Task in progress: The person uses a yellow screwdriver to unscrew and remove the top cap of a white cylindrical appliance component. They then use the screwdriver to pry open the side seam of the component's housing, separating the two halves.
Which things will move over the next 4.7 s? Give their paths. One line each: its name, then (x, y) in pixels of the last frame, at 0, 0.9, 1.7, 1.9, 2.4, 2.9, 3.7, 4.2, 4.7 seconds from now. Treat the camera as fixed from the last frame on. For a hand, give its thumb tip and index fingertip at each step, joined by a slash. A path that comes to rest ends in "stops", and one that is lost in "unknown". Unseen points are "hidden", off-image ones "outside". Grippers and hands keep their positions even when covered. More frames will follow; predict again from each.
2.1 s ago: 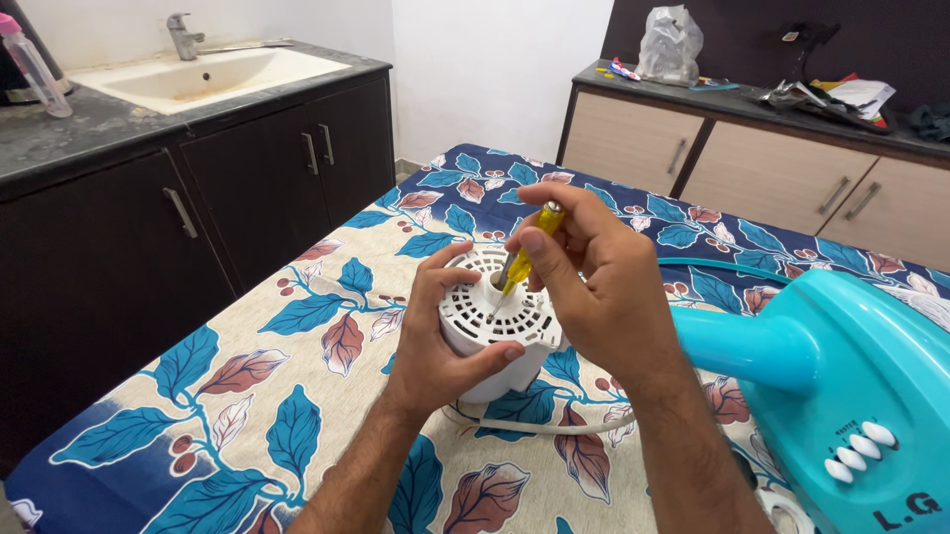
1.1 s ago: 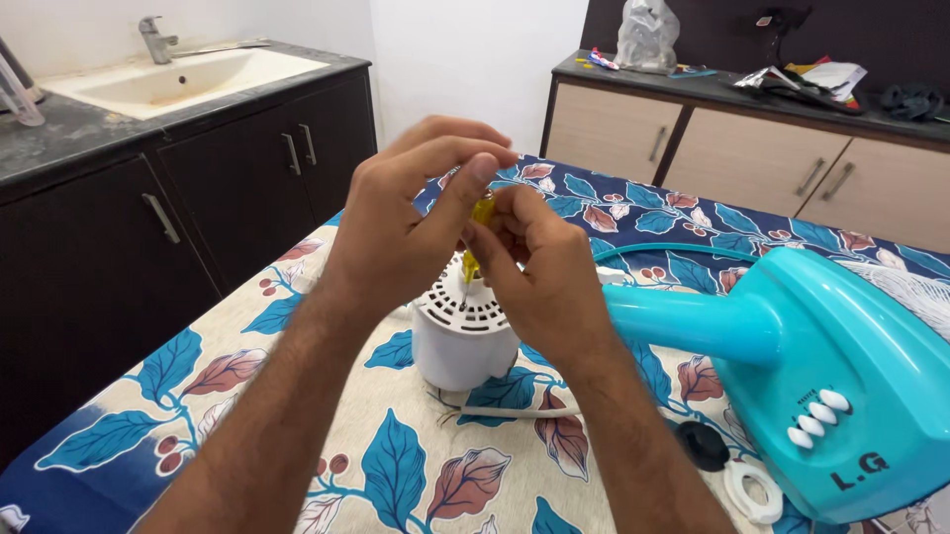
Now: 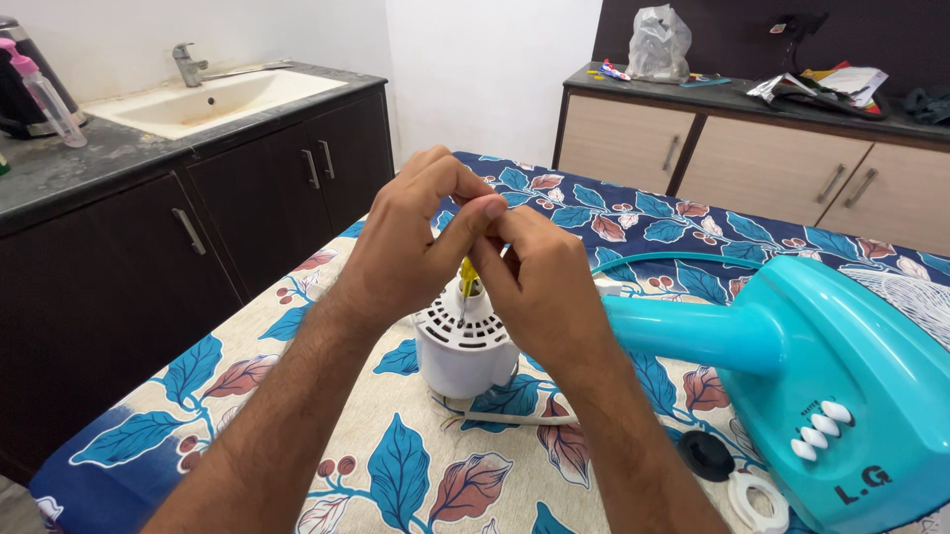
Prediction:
yellow screwdriver: (469, 267) (466, 272) (477, 250) (477, 246) (475, 256) (474, 264) (475, 255) (487, 263) (563, 244)
left hand: (500, 202)/(483, 211) (497, 205)/(469, 204) (510, 204)/(471, 201) (511, 208)/(482, 205) (511, 212)/(479, 218) (498, 212)/(471, 211) (485, 220)/(482, 203) (479, 217)/(474, 216) (472, 311)/(471, 286)
right hand: (470, 232)/(482, 236) (465, 240)/(474, 231) (462, 253)/(473, 249) (459, 262)/(475, 255) (454, 264)/(467, 261) (456, 272)/(462, 257) (452, 274)/(465, 271) (464, 276)/(462, 271) (515, 255)/(533, 256)

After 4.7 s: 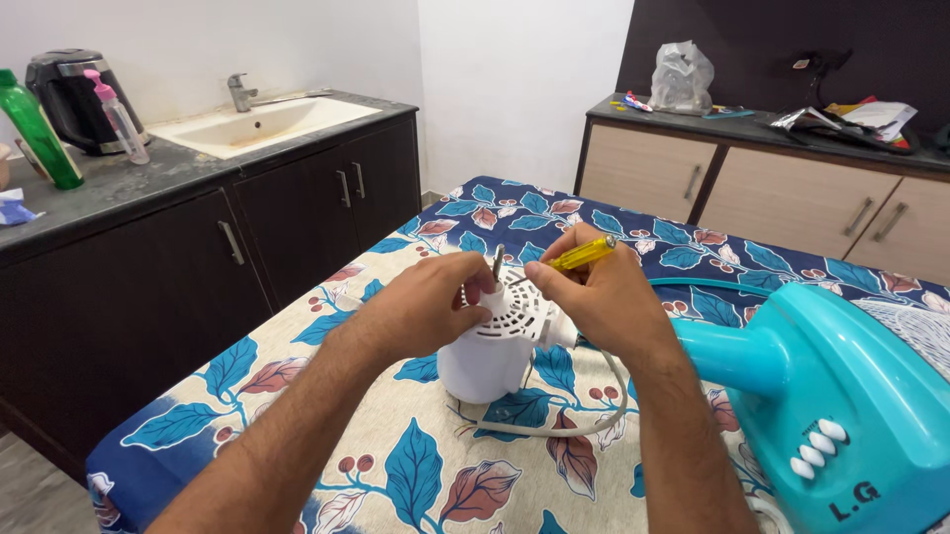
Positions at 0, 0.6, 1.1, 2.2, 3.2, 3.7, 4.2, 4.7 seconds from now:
yellow screwdriver: (570, 260) (572, 262) (566, 264) (562, 271) (562, 273) (560, 280) (575, 282) (574, 258)
left hand: (487, 317)/(487, 295) (491, 308)/(466, 310) (491, 306)/(473, 307) (491, 302)/(474, 309) (479, 305)/(466, 295) (422, 268)/(419, 277) (397, 353)/(395, 347) (470, 294)/(459, 265)
right hand: (526, 267)/(543, 269) (531, 273)/(547, 274) (529, 281)/(545, 279) (523, 288)/(542, 286) (521, 292)/(538, 290) (524, 300)/(534, 299) (537, 300)/(547, 299) (539, 268)/(551, 263)

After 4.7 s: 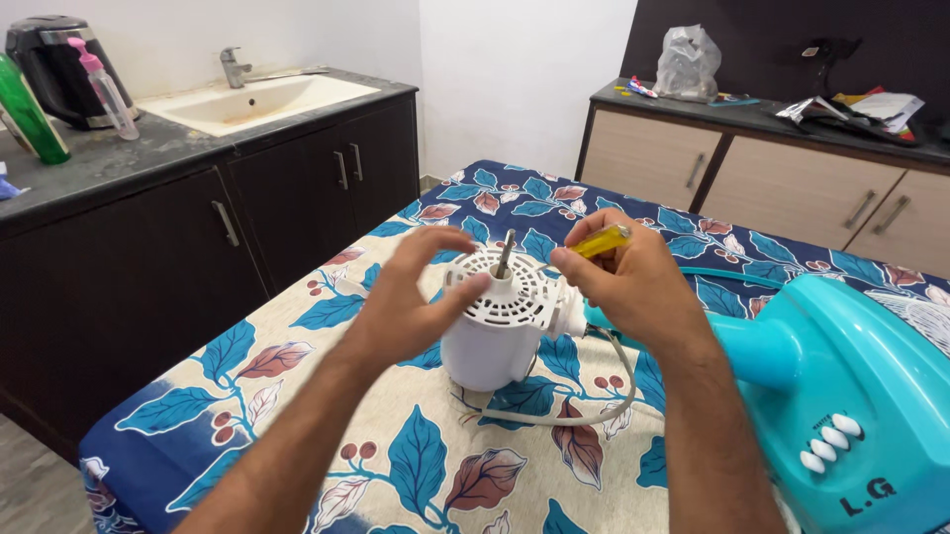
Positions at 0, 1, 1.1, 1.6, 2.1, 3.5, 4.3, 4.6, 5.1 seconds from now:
yellow screwdriver: (589, 248) (568, 236) (567, 235) (564, 241) (542, 224) (538, 227) (543, 228) (546, 226) (543, 235)
left hand: (480, 282)/(468, 252) (559, 208)/(580, 195) (559, 209)/(580, 196) (590, 208)/(587, 193) (568, 199)/(577, 187) (548, 193)/(548, 177) (554, 195)/(558, 180) (568, 199)/(562, 174) (569, 201)/(560, 183)
right hand: (552, 257)/(564, 253) (549, 243)/(548, 252) (549, 244)/(548, 254) (543, 251)/(544, 253) (525, 250)/(527, 252) (527, 250)/(533, 263) (523, 258)/(533, 259) (524, 253)/(525, 243) (526, 256)/(528, 248)

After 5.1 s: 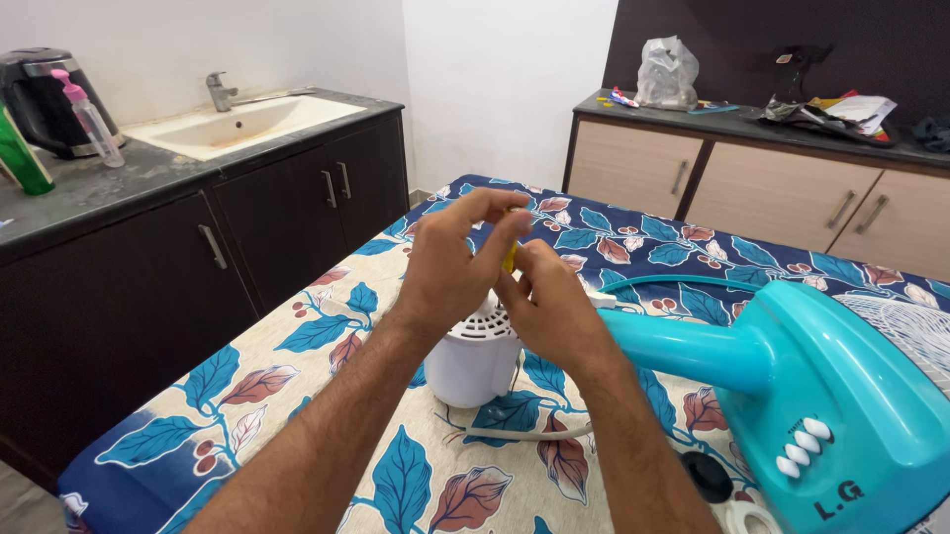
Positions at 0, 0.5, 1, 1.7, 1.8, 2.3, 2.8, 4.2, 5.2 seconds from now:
yellow screwdriver: (509, 257) (518, 250) (521, 256) (518, 259) (519, 263) (549, 262) (561, 274) (553, 298) (555, 226)
left hand: (529, 224)/(522, 205) (551, 229)/(526, 208) (527, 233)/(532, 208) (534, 232)/(518, 216) (534, 232)/(523, 215) (495, 244)/(487, 261) (486, 265)/(484, 288) (482, 269)/(476, 275) (481, 274)/(470, 288)
right hand: (495, 278)/(498, 269) (498, 272)/(488, 259) (506, 274)/(498, 266) (504, 269)/(497, 259) (504, 272)/(502, 265) (519, 277)/(523, 275) (525, 286)/(531, 286) (551, 279)/(552, 307) (566, 198)/(550, 243)

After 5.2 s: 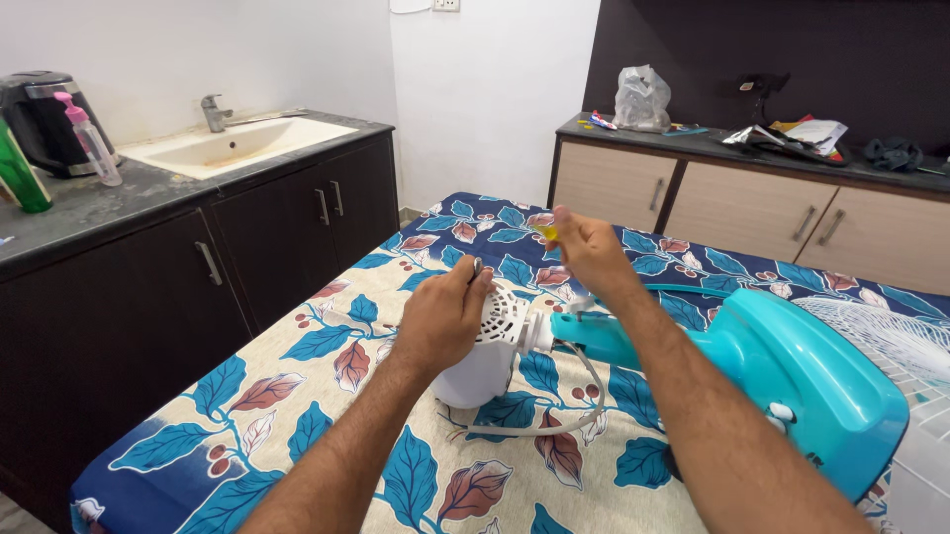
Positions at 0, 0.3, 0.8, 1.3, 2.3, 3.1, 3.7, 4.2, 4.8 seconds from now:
yellow screwdriver: (548, 233) (548, 273) (538, 294) (544, 294) (556, 315) (542, 286) (550, 297) (547, 310) (555, 280)
left hand: (484, 274)/(474, 288) (484, 273)/(476, 287) (486, 273)/(475, 290) (477, 311)/(487, 297) (478, 312)/(489, 307) (478, 318)/(486, 309) (478, 316)/(488, 311) (479, 315)/(488, 310) (492, 327)/(493, 303)
right hand: (557, 208)/(544, 248) (525, 269)/(549, 276) (528, 283)/(545, 296) (537, 290)/(544, 286) (544, 317)/(559, 321) (527, 300)/(546, 290) (538, 306)/(550, 296) (541, 323)/(562, 308) (551, 282)/(552, 276)

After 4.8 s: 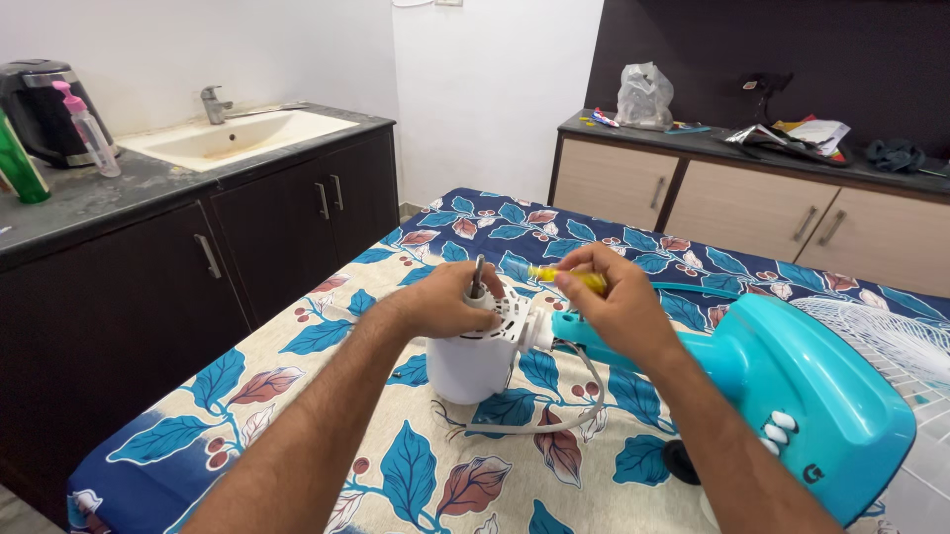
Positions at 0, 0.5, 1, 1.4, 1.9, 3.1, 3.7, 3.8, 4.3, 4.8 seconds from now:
yellow screwdriver: (561, 276) (539, 267) (531, 267) (530, 262) (513, 248) (511, 253) stops
left hand: (497, 322)/(498, 298) (495, 317)/(503, 297) (496, 314)/(503, 299) (495, 316)/(502, 289) (504, 213)/(517, 189) (523, 221)/(530, 210) (526, 226)/(519, 220) (529, 230)/(509, 223) (534, 231)/(509, 228) (526, 228)/(517, 211)
right hand: (557, 278)/(559, 272) (543, 253)/(541, 253) (528, 255)/(530, 258) (521, 249)/(525, 250) (499, 245)/(513, 257) (501, 260)/(504, 270) (497, 266)/(505, 277) stops

